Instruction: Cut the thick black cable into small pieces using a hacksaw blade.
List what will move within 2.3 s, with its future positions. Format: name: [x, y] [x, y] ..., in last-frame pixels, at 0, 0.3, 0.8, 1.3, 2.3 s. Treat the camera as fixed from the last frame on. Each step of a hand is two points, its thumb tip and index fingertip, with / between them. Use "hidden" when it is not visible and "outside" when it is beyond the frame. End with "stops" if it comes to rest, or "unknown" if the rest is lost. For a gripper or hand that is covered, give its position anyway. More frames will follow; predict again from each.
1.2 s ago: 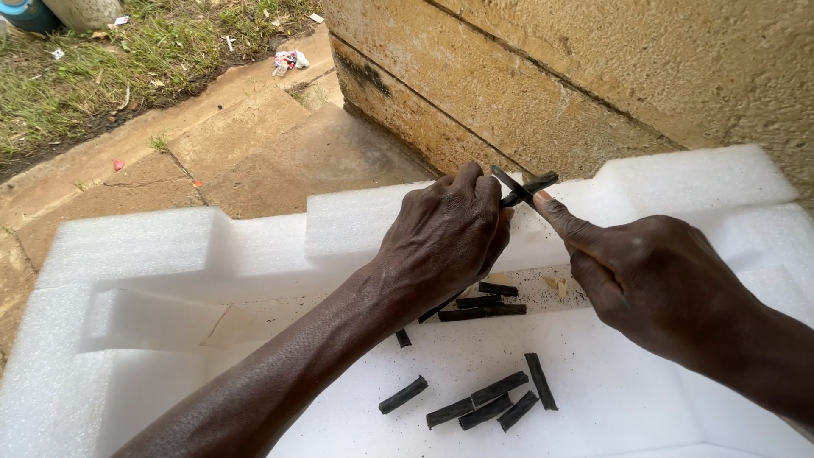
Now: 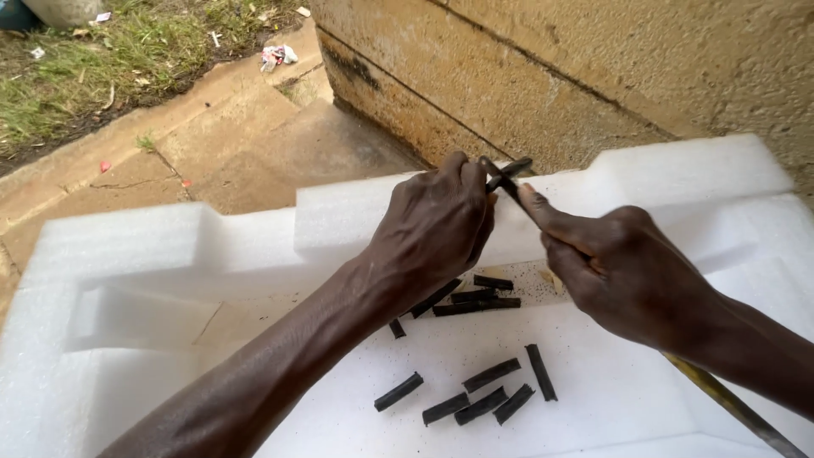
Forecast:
hacksaw blade: [674, 360] [676, 327] [652, 312] [644, 201] [573, 276]
thick black cable length: [505, 174] [496, 171] [499, 168] [500, 162] [466, 176]
left hand: [489, 192]/[477, 197] [486, 193]/[467, 191] [479, 192]/[465, 189] [480, 184]/[464, 193] [442, 179]/[445, 206]
right hand: [555, 244]/[516, 185] [551, 227]/[504, 179] [527, 212]/[482, 167] [642, 225]/[617, 131] [491, 179]/[480, 211]

